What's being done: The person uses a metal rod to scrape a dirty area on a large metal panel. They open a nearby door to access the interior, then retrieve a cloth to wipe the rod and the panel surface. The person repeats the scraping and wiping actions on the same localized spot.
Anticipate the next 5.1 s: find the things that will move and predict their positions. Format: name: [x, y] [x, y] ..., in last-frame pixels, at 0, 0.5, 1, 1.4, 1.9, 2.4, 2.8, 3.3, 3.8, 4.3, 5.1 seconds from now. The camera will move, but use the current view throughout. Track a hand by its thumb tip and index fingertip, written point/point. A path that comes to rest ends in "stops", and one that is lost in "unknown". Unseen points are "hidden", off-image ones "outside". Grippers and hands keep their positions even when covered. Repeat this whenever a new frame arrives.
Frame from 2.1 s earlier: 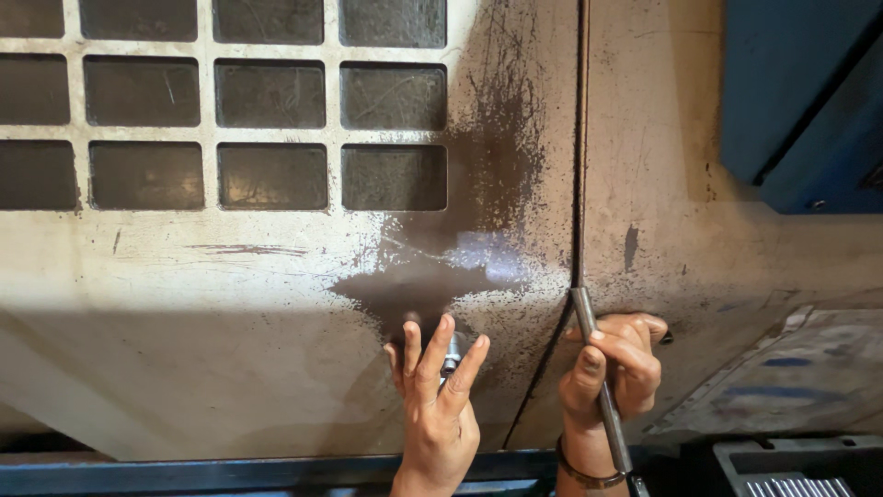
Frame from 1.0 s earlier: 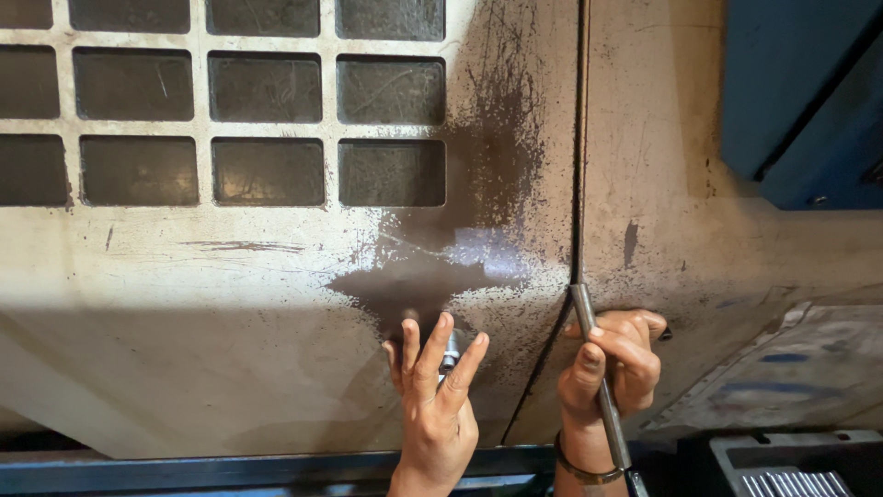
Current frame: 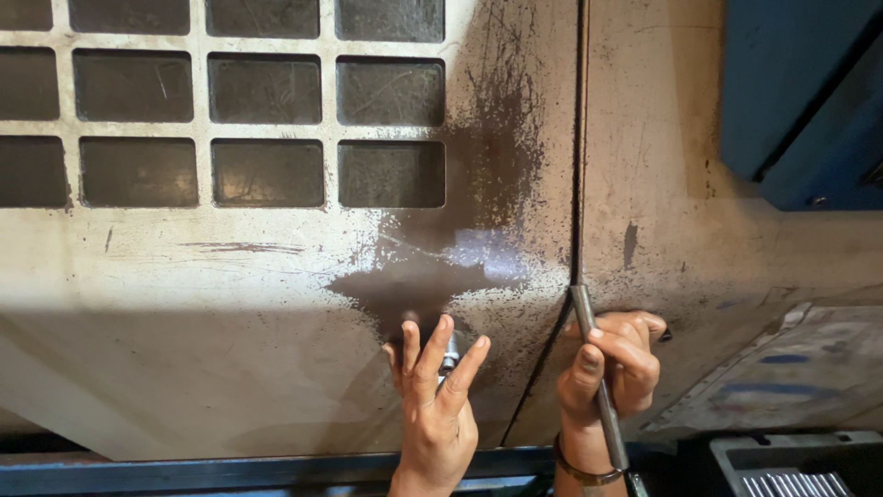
dark metal rod: [600, 378] [593, 371] [593, 366] [597, 371] [597, 374] [596, 373] [596, 373] [595, 371] [595, 371] [602, 374] [617, 374]
right hand: [588, 349]/[603, 337] [574, 360]/[587, 317] [575, 346]/[579, 305] [582, 349]/[579, 306] [583, 353]/[580, 310] [581, 353]/[576, 310] [583, 351]/[579, 309] [582, 351]/[578, 310] [582, 352]/[576, 310] [586, 351]/[576, 308] [589, 343]/[588, 292]

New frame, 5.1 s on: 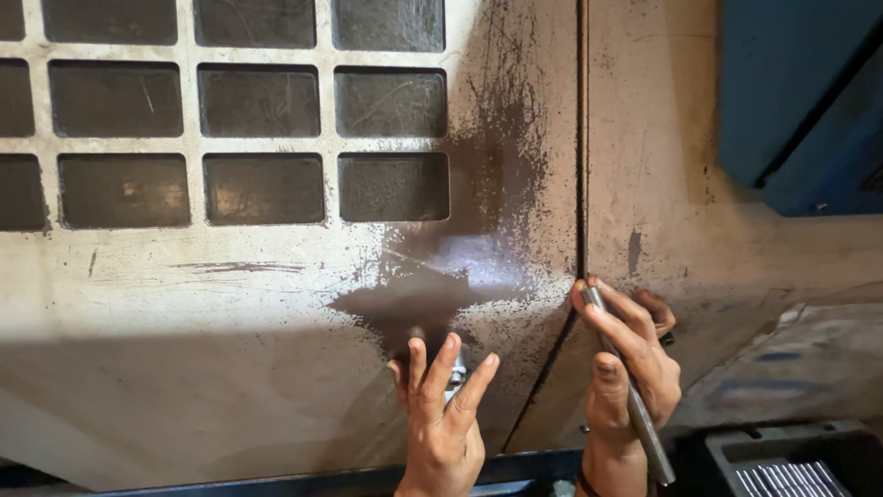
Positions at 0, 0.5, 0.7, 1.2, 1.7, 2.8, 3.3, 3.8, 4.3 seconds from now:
sliding machine door with grid window: [299, 240] [299, 240] [289, 244] [250, 243] [245, 235] [236, 244] [235, 242] [228, 230] [174, 247]
dark metal rod: [628, 387] [623, 381] [623, 382] [589, 374] [572, 364] [570, 373] [568, 372] [601, 372] [642, 389]
left hand: [458, 400]/[493, 363] [455, 402]/[488, 369] [455, 401]/[486, 369] [418, 397]/[448, 366] [412, 392]/[443, 357] [410, 396]/[442, 364] [409, 394]/[441, 364] [393, 385]/[424, 360] [353, 379]/[380, 355]
right hand: [599, 357]/[591, 302] [592, 357]/[588, 300] [593, 356]/[586, 297] [548, 358]/[541, 308] [525, 339]/[526, 301] [523, 346]/[522, 308] [522, 350]/[520, 310] [564, 345]/[567, 310] [612, 364]/[604, 311]

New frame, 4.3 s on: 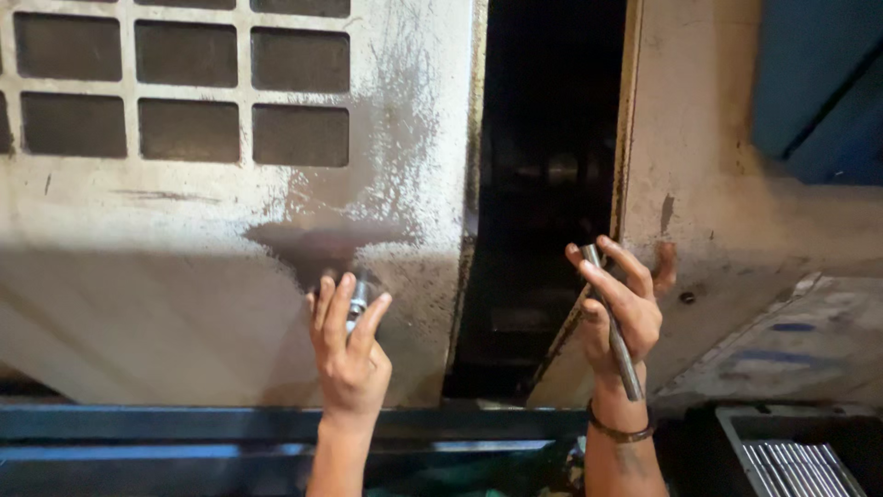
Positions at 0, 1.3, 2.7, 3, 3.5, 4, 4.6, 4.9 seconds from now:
sliding machine door with grid window: [218, 182] [121, 158] [113, 158] [114, 155] [113, 156] [103, 158] [104, 165] [107, 165]
dark metal rod: [613, 323] [395, 162] hidden hidden hidden hidden hidden hidden
left hand: [362, 320]/[385, 297] [285, 313]/[305, 278] [284, 315]/[305, 276] [286, 313]/[308, 280] [282, 313]/[306, 278] [278, 316]/[299, 279] [272, 319]/[295, 280] [271, 313]/[289, 274]
right hand: [583, 297]/[583, 257] [378, 155]/[365, 151] [379, 168]/[381, 154] [350, 188]/[335, 180] [353, 199]/[342, 201] [365, 176]/[365, 164] [348, 183]/[393, 154] [360, 199]/[396, 158]

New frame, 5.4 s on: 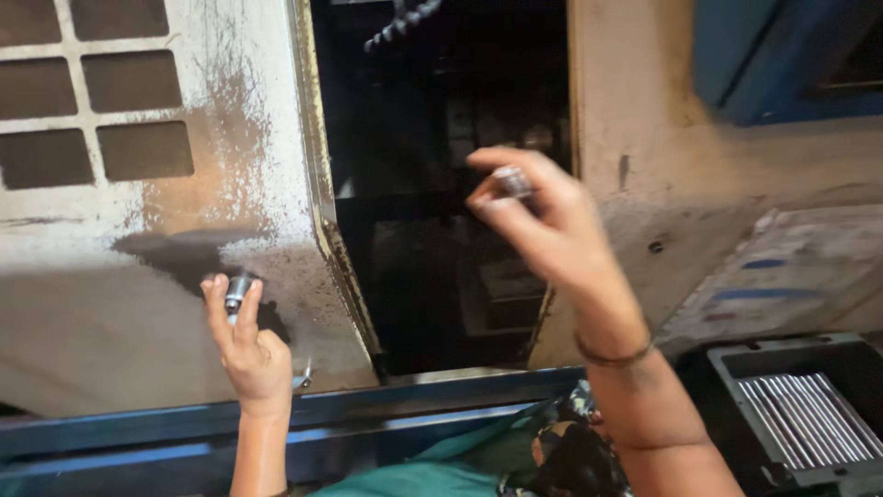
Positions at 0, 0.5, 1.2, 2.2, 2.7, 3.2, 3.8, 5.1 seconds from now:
sliding machine door with grid window: [97, 210] [185, 219] [231, 214] [334, 210] [397, 228] stops
metal rod with shiny machined end: [513, 184] outside [640, 255] [589, 248] [696, 284] [543, 350] [527, 393] [572, 392]
left hand: [251, 329]/[257, 285] [336, 337]/[346, 299] [390, 337]/[413, 310] [477, 326]/[491, 297] [469, 334]/[485, 305] [495, 363]/[505, 336] [538, 397]/[527, 374] [567, 376]/[575, 373]
right hand: [487, 199]/[480, 158] outside [628, 231]/[616, 216] [579, 229]/[570, 229] [687, 325]/[672, 281] [556, 361]/[532, 332] [540, 403]/[516, 384] [568, 395]/[559, 385]

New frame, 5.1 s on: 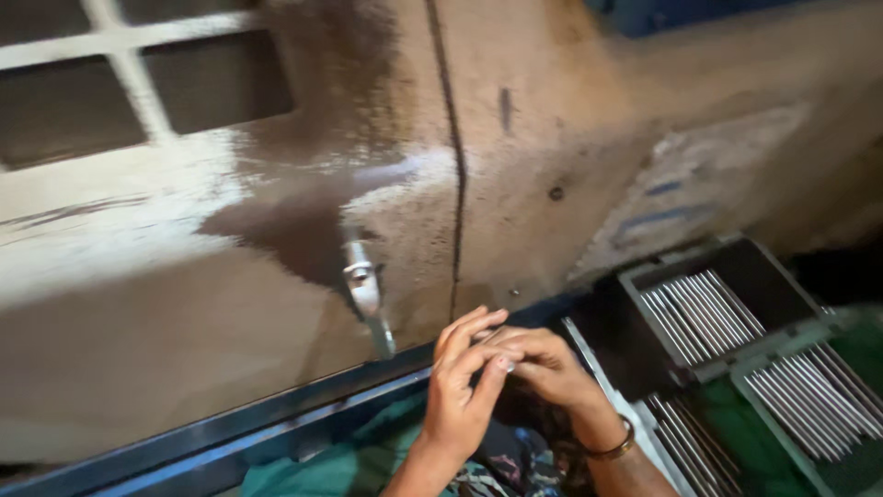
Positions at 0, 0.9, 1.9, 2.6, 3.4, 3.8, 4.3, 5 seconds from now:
metal rod with shiny machined end: [510, 366] [601, 332] [615, 327] [608, 337] [617, 339] [644, 325] [616, 321] [599, 336]
small metal gauge: hidden hidden [592, 336] [597, 338] [611, 337] [613, 329] hidden hidden
left hand: [506, 357]/[513, 351] [610, 337]/[616, 311] [586, 301]/[597, 318] [597, 305]/[601, 325] [609, 306]/[615, 326] [597, 311]/[609, 314] [597, 309]/[610, 325] [594, 308]/[595, 304]
right hand: [505, 364]/[495, 355] [589, 340]/[591, 334] [620, 334]/[616, 326] [611, 344]/[610, 341] [618, 351]/[622, 347] [616, 340]/[622, 326] [596, 335]/[613, 335] [592, 350]/[607, 333]

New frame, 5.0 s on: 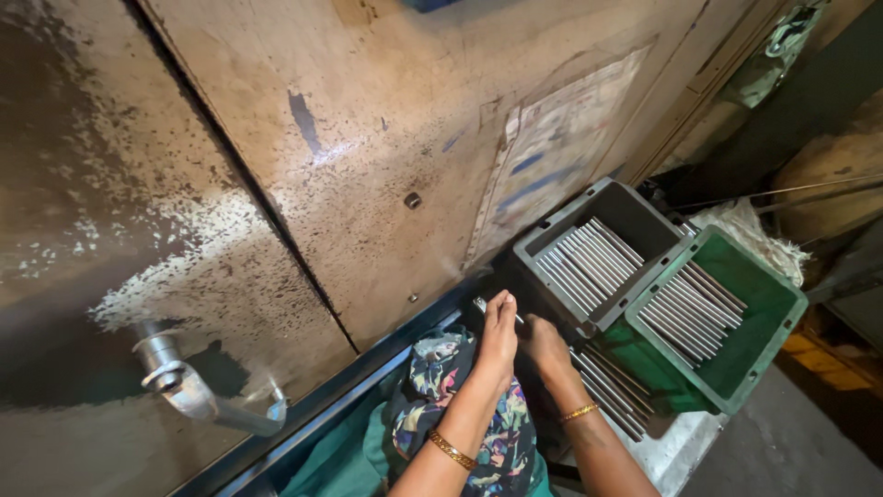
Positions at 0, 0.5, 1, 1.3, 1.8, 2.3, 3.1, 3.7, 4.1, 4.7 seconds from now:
metal rod with shiny machined end: [520, 320] [552, 281] [600, 223] [597, 237] [594, 254] hidden hidden hidden hidden hidden
dark floral cloth: [444, 400] [444, 400] [444, 400] [444, 400] [444, 400] [444, 400] [477, 437] [436, 373] [428, 398] [403, 409]
left hand: [507, 299]/[509, 292] [549, 306]/[549, 280] [589, 349]/[579, 308] [590, 346]/[583, 305] [586, 343]/[581, 306] [580, 347]/[578, 316] [445, 425]/[457, 401] [446, 410]/[438, 371] [416, 400]/[425, 403] [321, 421]/[371, 378]
right hand: [517, 336]/[527, 315] [555, 294]/[550, 278] [602, 234]/[600, 219] [605, 242]/[602, 236] [606, 249]/[600, 248] [592, 273]/[576, 247] [490, 369]/[481, 318] outside/[404, 383] outside/[379, 410] outside/[447, 417]

